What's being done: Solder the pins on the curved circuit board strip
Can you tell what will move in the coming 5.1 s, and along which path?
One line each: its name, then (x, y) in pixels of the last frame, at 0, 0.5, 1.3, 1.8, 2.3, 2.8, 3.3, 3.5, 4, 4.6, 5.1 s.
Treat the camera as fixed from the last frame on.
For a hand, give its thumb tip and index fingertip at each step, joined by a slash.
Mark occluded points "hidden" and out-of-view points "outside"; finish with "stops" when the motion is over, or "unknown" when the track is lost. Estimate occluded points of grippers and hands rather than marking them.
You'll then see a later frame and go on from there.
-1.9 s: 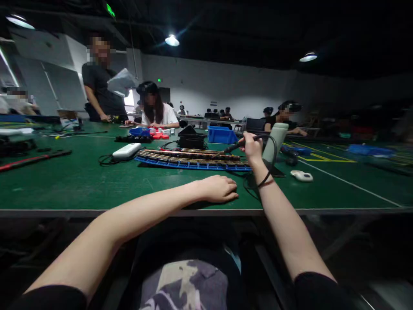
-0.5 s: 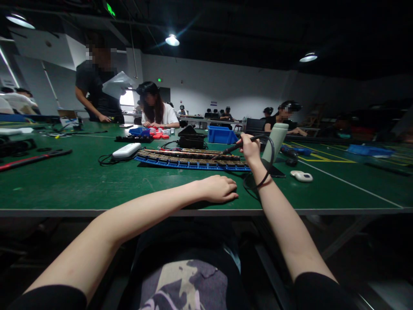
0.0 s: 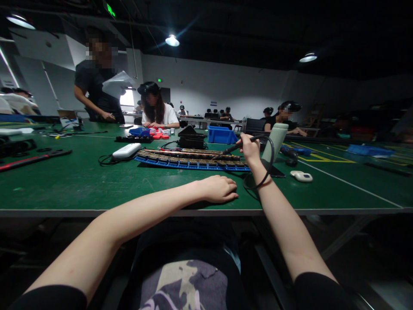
right hand: (241, 131)/(238, 143) (241, 132)/(238, 143) (241, 134)/(238, 143) (243, 137)/(240, 142) (244, 138)/(241, 142) (239, 140)/(236, 145) (248, 135)/(243, 141) (247, 135)/(243, 141) (244, 138)/(242, 142) (240, 141)/(238, 145) (236, 140)/(234, 145)

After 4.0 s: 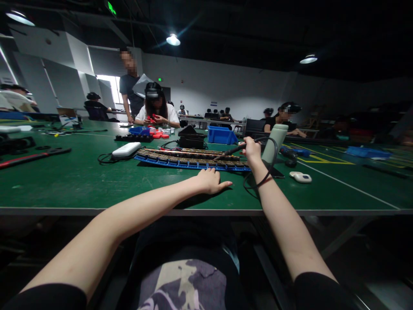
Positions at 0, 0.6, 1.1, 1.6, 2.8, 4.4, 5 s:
right hand: (244, 139)/(242, 143) (240, 141)/(238, 145) (236, 140)/(234, 145) (236, 139)/(234, 145) (240, 140)/(236, 144) unknown

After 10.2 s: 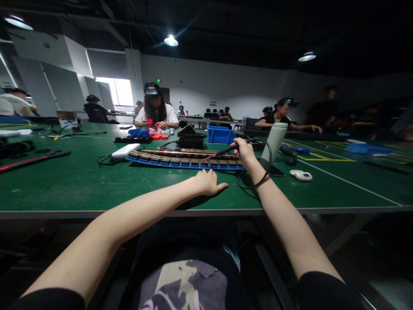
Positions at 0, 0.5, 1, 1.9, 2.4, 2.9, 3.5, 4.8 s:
black corded soldering iron: (229, 149) (229, 149) (230, 148) (238, 146) stops
right hand: (235, 139)/(232, 145) (233, 139)/(231, 143) (236, 138)/(233, 143) (244, 135)/(240, 140) (245, 135)/(240, 139) unknown

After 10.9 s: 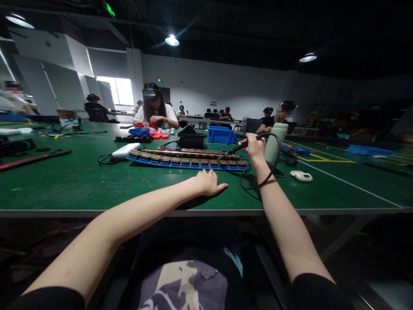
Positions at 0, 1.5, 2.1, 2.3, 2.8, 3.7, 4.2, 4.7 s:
right hand: (249, 133)/(241, 138) (248, 133)/(241, 138) (249, 133)/(244, 140) (246, 134)/(243, 141) (245, 134)/(241, 141) (245, 135)/(241, 141) (244, 135)/(241, 142) (239, 137)/(236, 144)

